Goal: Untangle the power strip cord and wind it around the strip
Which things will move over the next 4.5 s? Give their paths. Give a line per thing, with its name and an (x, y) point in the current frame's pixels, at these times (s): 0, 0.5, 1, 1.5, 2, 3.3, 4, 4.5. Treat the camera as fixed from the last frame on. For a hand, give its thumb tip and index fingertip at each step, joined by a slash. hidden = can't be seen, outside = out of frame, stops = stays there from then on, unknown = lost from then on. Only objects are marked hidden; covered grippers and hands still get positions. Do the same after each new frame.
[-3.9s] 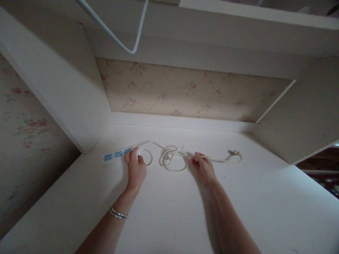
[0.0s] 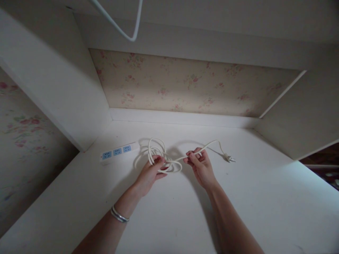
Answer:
left hand: (164, 158)/(163, 160) (166, 166)/(162, 157) (163, 168)/(163, 160) (167, 170)/(166, 158) (170, 170)/(170, 158) (172, 176)/(176, 162) (172, 178)/(175, 161) (172, 177)/(173, 161)
right hand: (191, 155)/(195, 153) (176, 168)/(174, 168) (217, 148)/(212, 145) (201, 152)/(202, 150) (188, 157)/(187, 157) (183, 162)/(179, 159) (179, 161)/(176, 167) (185, 155)/(182, 148)

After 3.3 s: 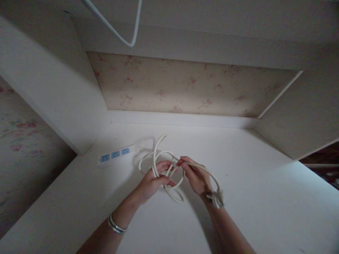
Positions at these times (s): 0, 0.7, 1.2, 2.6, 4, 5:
left hand: (171, 179)/(175, 165) (171, 180)/(174, 164) (171, 180)/(173, 163) (168, 175)/(169, 164) (163, 165)/(163, 154) (158, 160)/(156, 149)
right hand: (182, 165)/(178, 161) (178, 163)/(175, 170) (184, 157)/(181, 150) (224, 149)/(220, 152) (170, 158)/(164, 154) (169, 173)/(175, 150)

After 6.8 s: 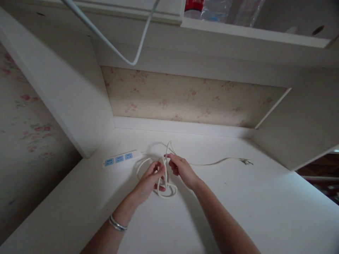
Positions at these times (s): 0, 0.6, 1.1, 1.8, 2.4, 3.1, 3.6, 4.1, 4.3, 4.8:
left hand: (165, 167)/(164, 167) (159, 164)/(152, 164) (168, 193)/(173, 197) (170, 181)/(170, 172) (160, 168)/(160, 164) (163, 168)/(163, 160) (170, 175)/(170, 164) (174, 180)/(172, 166) (174, 179)/(174, 169) (169, 171)/(168, 164)
right hand: (170, 156)/(167, 162) (204, 158)/(204, 162) (207, 160)/(206, 164) (201, 160)/(198, 166) (216, 160)/(213, 163) (193, 168)/(189, 174) (183, 176)/(177, 175) (182, 178)/(175, 180) (181, 182)/(176, 175) (198, 168)/(198, 176)

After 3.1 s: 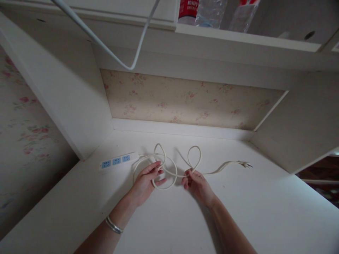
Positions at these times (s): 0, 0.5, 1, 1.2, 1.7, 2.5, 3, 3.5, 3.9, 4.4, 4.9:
left hand: (159, 171)/(160, 163) (166, 178)/(167, 166) (170, 183)/(169, 169) (171, 182)/(171, 172) (165, 174)/(165, 167) (165, 172)/(166, 165) (166, 173)/(167, 166) (162, 169)/(163, 161) (159, 166)/(163, 164) (159, 166)/(163, 166) (159, 166)/(164, 169)
right hand: (190, 171)/(186, 176) (179, 179)/(174, 177) (179, 180)/(172, 183) (178, 185)/(173, 178) (195, 170)/(195, 179) (175, 186)/(170, 181) (182, 175)/(180, 180) (174, 180)/(172, 184) (173, 184)/(174, 192) (173, 188)/(172, 195) (190, 166)/(184, 164)

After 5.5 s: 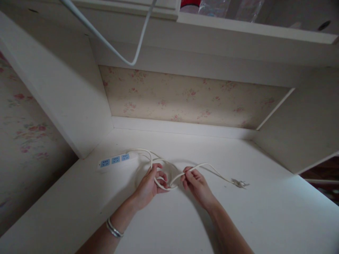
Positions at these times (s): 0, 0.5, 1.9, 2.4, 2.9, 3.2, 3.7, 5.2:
left hand: (157, 165)/(162, 169) (154, 162)/(159, 164) (163, 181)/(163, 163) (167, 183)/(162, 159) (171, 190)/(166, 161) (169, 185)/(166, 165) (169, 188)/(172, 182) (150, 201)/(158, 200)
right hand: (187, 171)/(183, 173) (174, 178)/(171, 181) (193, 165)/(189, 165) (206, 162)/(199, 163) (179, 176)/(176, 184) (180, 178)/(177, 180) (185, 173)/(181, 175) (268, 181)/(262, 180)

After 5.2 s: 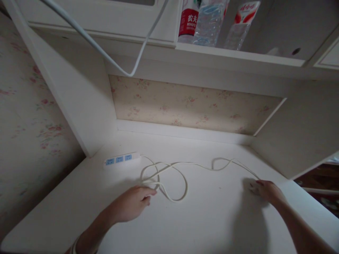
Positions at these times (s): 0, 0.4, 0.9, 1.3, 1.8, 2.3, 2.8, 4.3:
white power strip with blue sockets and cord: (120, 159) (122, 158) (108, 153) (89, 140) (153, 165) (165, 168) (152, 160) (152, 164)
left hand: (150, 196)/(157, 196) (131, 167)/(131, 155) (118, 157)/(112, 154) (90, 139)/(88, 141) (156, 178)/(151, 158) (171, 181)/(168, 162) (155, 169)/(152, 151) (149, 170)/(153, 156)
right hand: (262, 185)/(256, 184) (210, 174)/(206, 170) (166, 194)/(161, 185) (179, 173)/(179, 166) (168, 160)/(175, 145) (183, 174)/(186, 173) (178, 163)/(177, 156) unknown

